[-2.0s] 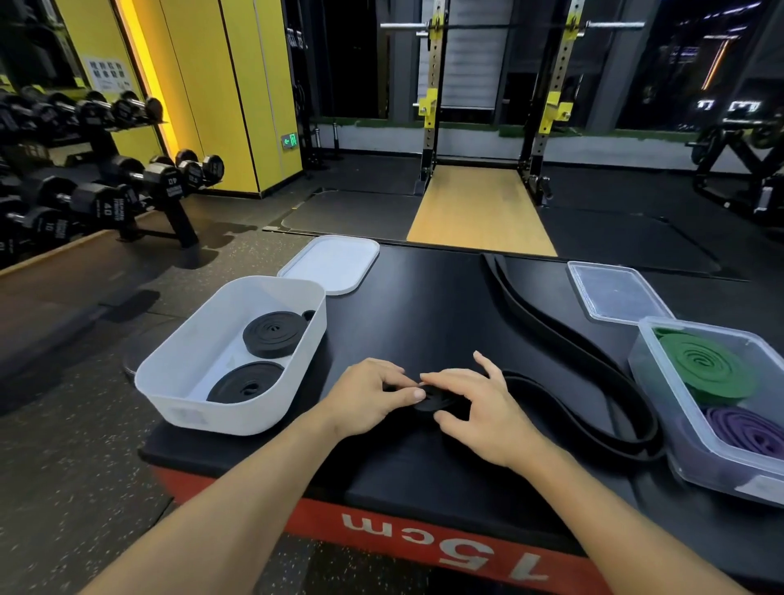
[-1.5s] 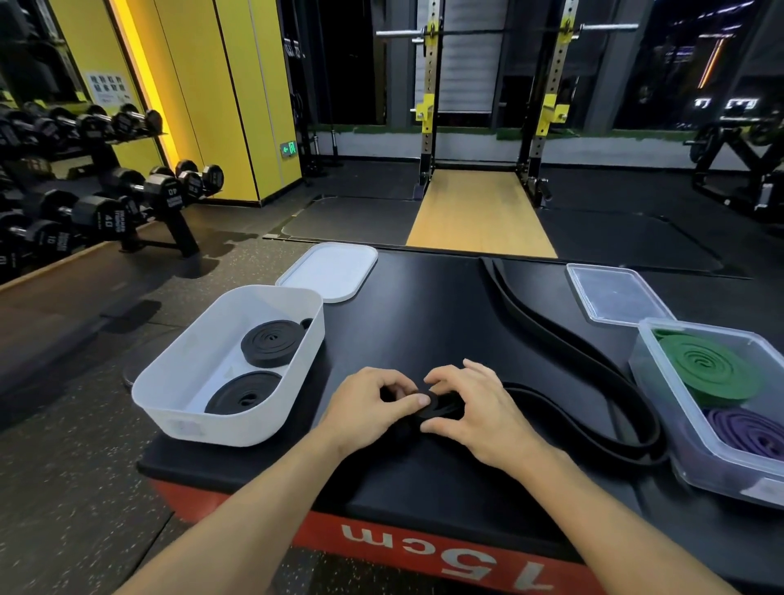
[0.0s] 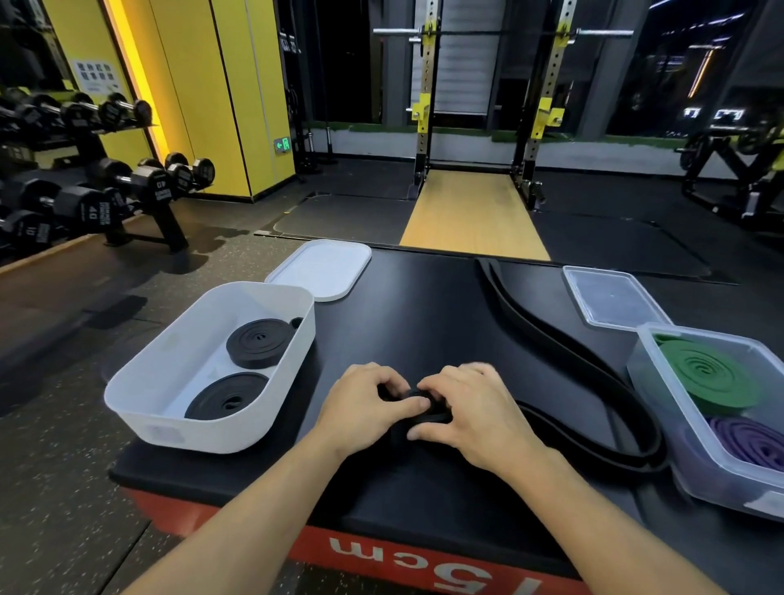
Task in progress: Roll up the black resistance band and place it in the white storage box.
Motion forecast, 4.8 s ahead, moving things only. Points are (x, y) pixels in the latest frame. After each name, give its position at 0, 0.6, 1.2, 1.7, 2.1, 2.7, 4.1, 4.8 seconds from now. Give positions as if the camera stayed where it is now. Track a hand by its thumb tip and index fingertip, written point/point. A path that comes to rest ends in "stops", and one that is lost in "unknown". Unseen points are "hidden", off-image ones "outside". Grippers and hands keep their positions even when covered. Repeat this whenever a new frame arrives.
left hand: (428, 402)/(409, 399) (428, 403)/(414, 387) (420, 394)/(426, 382) (418, 396)/(411, 382) (421, 391)/(419, 382) (418, 393)/(418, 385) (419, 399)/(421, 386) (410, 386)/(415, 375)
right hand: (403, 425)/(413, 388) (432, 421)/(410, 377) (406, 430)/(440, 398) (428, 427)/(407, 382) (413, 427)/(436, 392) (435, 431)/(420, 370) (451, 427)/(424, 362) (406, 444)/(444, 398)

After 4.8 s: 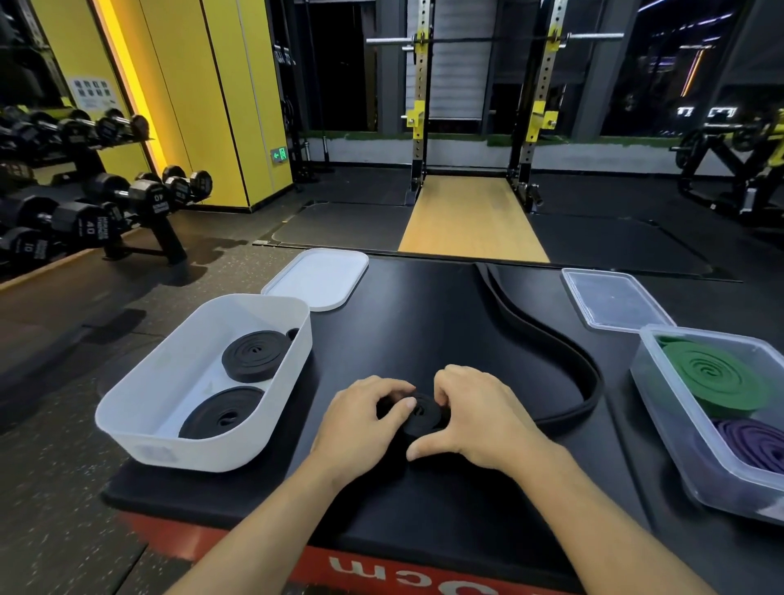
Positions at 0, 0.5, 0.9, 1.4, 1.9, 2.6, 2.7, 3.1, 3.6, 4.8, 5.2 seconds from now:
left hand: (409, 397)/(414, 385) (415, 411)/(418, 385) (417, 410)/(425, 389) (437, 445)/(418, 394) (418, 451)/(416, 385) (405, 446)/(413, 392) (415, 444)/(414, 383) (418, 436)/(408, 381) (419, 420)/(412, 381) (426, 419)/(412, 381) (422, 412)/(412, 384)
right hand: (406, 457)/(444, 409) (432, 453)/(432, 410) (455, 420)/(429, 394) (444, 429)/(409, 391) (437, 438)/(417, 396) (423, 440)/(419, 392) (418, 437)/(418, 386) (432, 433)/(419, 383) (415, 434)/(420, 390) (410, 438)/(426, 387) (423, 439)/(426, 386)

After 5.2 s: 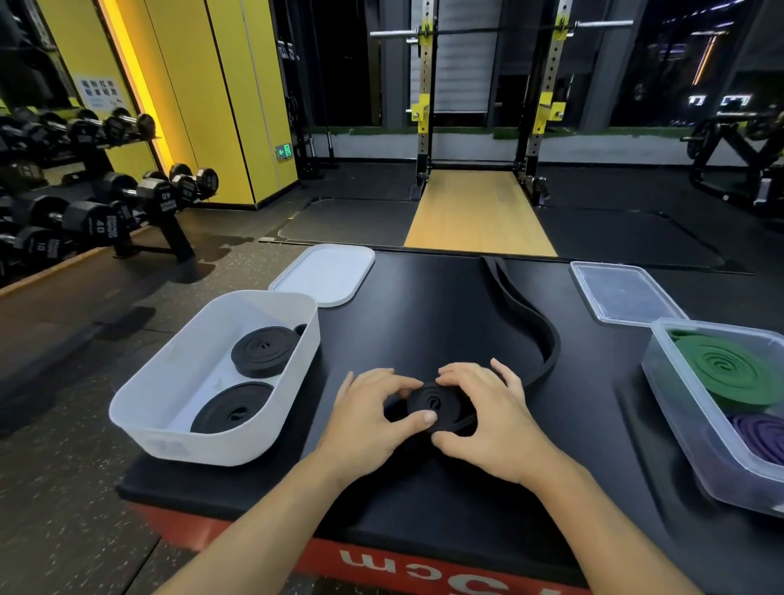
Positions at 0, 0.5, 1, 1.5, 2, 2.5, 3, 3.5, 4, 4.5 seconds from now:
black resistance band: (437, 404) (437, 407) (436, 407) (439, 409) (440, 411) (444, 416) stops
left hand: (430, 407)/(420, 379) (428, 407)/(420, 379) (432, 410)/(423, 375) (424, 407)/(423, 373) (430, 408)/(424, 380) (428, 409)/(435, 389) stops
right hand: (432, 433)/(434, 381) (425, 437)/(432, 382) (418, 442)/(441, 392) (431, 434)/(431, 389) (423, 444)/(437, 391) (472, 425)/(463, 416) (477, 390)/(461, 388) (489, 360)/(491, 382) (470, 357)/(468, 315) (450, 353)/(437, 327)

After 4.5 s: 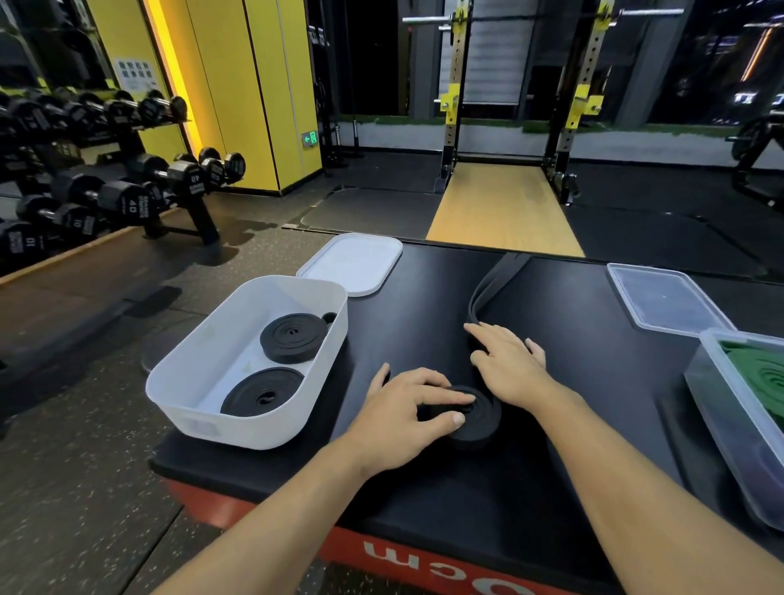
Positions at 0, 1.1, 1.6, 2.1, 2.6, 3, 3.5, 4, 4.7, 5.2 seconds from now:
black resistance band: (473, 416) (475, 412) (475, 411) (472, 411) (466, 410) (467, 408) (459, 411) (463, 417) (455, 407) (454, 405)
left hand: (458, 406)/(470, 391) (458, 404)/(470, 390) (456, 405)/(470, 390) (455, 404)/(470, 389) (456, 406)/(453, 374) (453, 407)/(451, 381) (455, 400)/(447, 378) (456, 410)/(444, 397) (462, 420)/(453, 374) (461, 419)/(454, 373)
right hand: (480, 351)/(467, 323) (500, 390)/(493, 390) (488, 383)/(480, 377) (488, 385)/(474, 373) (485, 395)/(463, 373) (455, 444)/(452, 381) (432, 440)/(457, 395) (432, 456)/(465, 399) (431, 446)/(475, 412) (488, 406)/(485, 385)

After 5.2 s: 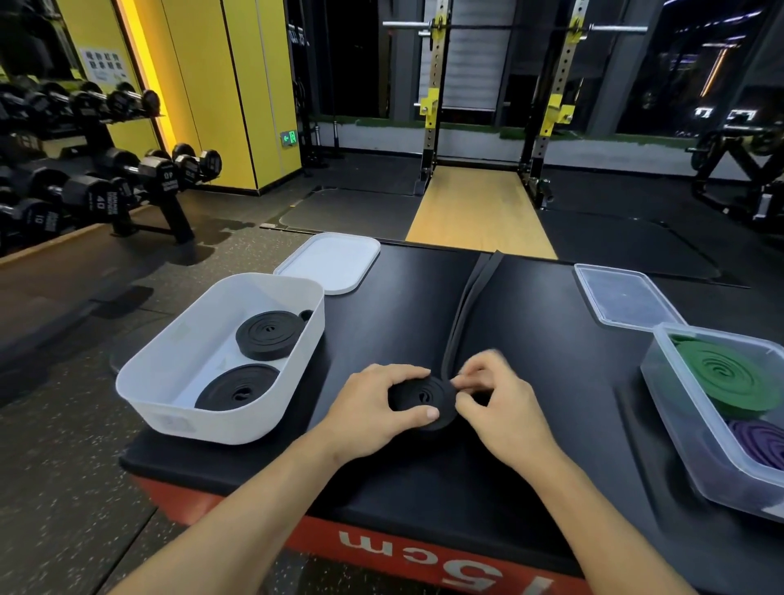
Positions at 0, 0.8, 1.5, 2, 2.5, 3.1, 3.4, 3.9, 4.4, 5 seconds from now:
black resistance band: (428, 397) (422, 393) (420, 387) (436, 378) (441, 369) (399, 362) (411, 378) (413, 385) (413, 386) (418, 390)
left hand: (434, 411)/(428, 367) (421, 400)/(420, 367) (414, 390)/(405, 371) (431, 379)/(414, 367) (439, 367)/(434, 353) (395, 359)/(388, 342) (405, 375)/(402, 355) (404, 374)/(404, 366) (436, 418)/(405, 366) (432, 424)/(412, 362)
right hand: (460, 398)/(456, 378) (395, 430)/(420, 393) (389, 408)/(428, 389) (414, 402)/(449, 401) (420, 402)/(449, 378) (442, 393)/(453, 402) (439, 396)/(446, 391) (433, 401)/(432, 371) (434, 406)/(435, 375) (450, 401)/(443, 369)

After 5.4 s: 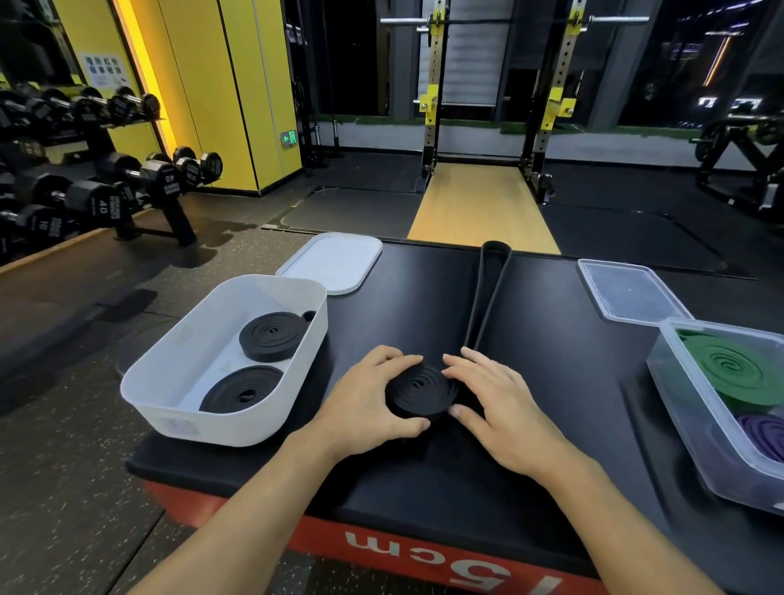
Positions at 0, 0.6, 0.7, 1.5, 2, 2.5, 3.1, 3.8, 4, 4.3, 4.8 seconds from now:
black resistance band: (423, 389) (431, 386) (430, 386) (434, 392) (441, 390) (444, 396) (449, 394) stops
left hand: (427, 423)/(420, 356) (450, 426)/(437, 360) (446, 424)/(438, 361) (433, 424)/(450, 322) (446, 401)/(439, 366) (460, 420)/(442, 380) (454, 410)/(451, 378) (462, 412)/(452, 381) (455, 412)/(456, 384) (460, 409)/(460, 382) (458, 400)/(448, 362)
right hand: (451, 403)/(439, 367) (446, 409)/(438, 369) (445, 412)/(441, 372) (458, 416)/(430, 362) (447, 415)/(439, 366) (444, 424)/(448, 376) (443, 423)/(453, 374) (455, 427)/(451, 347) (448, 428)/(451, 359) (439, 421)/(455, 356) (434, 424)/(456, 363)

